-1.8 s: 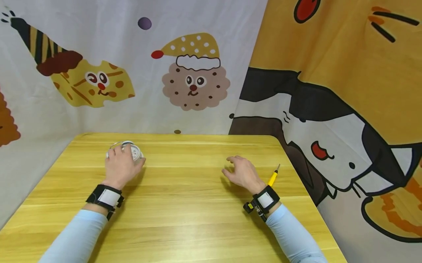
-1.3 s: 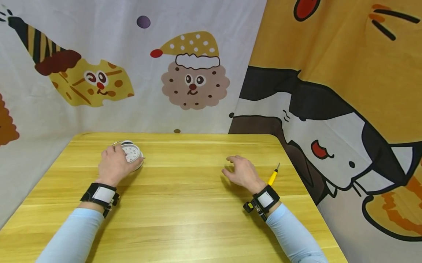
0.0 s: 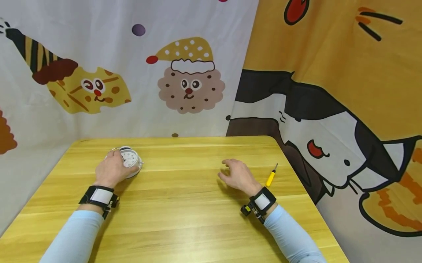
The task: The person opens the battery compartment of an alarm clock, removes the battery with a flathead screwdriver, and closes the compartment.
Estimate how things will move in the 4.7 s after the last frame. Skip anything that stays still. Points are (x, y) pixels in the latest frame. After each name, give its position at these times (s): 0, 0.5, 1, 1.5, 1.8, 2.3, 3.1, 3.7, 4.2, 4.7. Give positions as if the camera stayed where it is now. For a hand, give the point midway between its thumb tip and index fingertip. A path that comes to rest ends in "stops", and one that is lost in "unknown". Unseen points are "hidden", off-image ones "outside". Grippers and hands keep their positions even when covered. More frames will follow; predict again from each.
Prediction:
white twin-bell alarm clock: (128, 161) (130, 161) (137, 160) (147, 161) (154, 162) (164, 163) (179, 169) (188, 173) stops
left hand: (128, 160) (130, 159) (138, 158) (147, 160) (155, 160) (166, 162) (182, 167) (192, 173) stops
right hand: (222, 169) (222, 169) (218, 171) (214, 170) (213, 170) (208, 170) (199, 174) (195, 176) stops

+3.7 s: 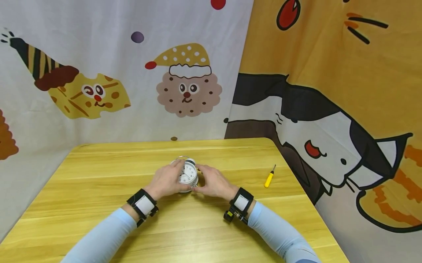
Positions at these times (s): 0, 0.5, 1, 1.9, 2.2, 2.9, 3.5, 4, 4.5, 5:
left hand: (191, 175) (192, 177) (193, 177) (183, 183) (181, 182) (181, 180) (183, 178) (185, 176) (182, 179) (181, 177)

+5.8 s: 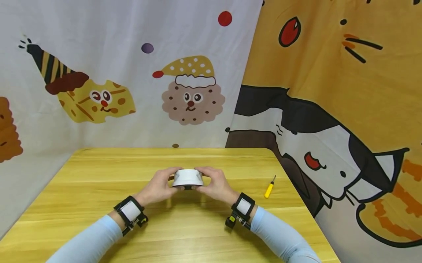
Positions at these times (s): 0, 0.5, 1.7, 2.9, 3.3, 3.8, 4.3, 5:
left hand: (185, 181) (186, 179) (188, 176) (189, 172) (187, 172) (185, 173) (186, 175) (187, 178)
right hand: (195, 180) (195, 177) (198, 173) (199, 172) (197, 171) (194, 172) (194, 174) (195, 175)

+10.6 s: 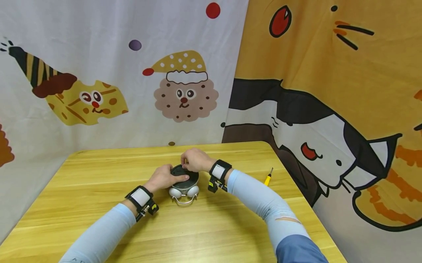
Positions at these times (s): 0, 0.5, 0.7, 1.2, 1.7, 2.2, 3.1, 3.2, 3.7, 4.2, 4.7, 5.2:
black battery cover: (183, 169) (183, 168) (185, 167) (192, 163) (199, 162) (205, 164) (216, 168) (217, 168) (219, 169) (221, 170) stops
right hand: (184, 168) (184, 167) (186, 165) (194, 162) (202, 161) (208, 163) (218, 167) (218, 167) (221, 168) (227, 171) stops

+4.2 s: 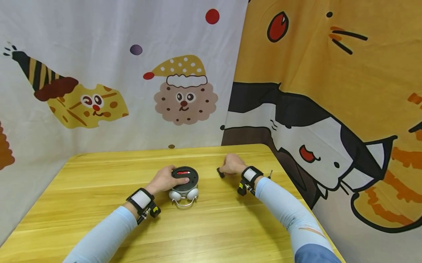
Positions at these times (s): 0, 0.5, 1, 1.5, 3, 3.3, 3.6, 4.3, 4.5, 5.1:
yellow-handled screwdriver: (270, 177) (270, 177) (270, 177) (270, 177) (270, 177) (270, 177) (258, 183) (253, 178) (253, 177) (247, 169)
right hand: (226, 173) (226, 175) (226, 175) (227, 173) (258, 187) (265, 188) (266, 186) (262, 184) (262, 184) (253, 175)

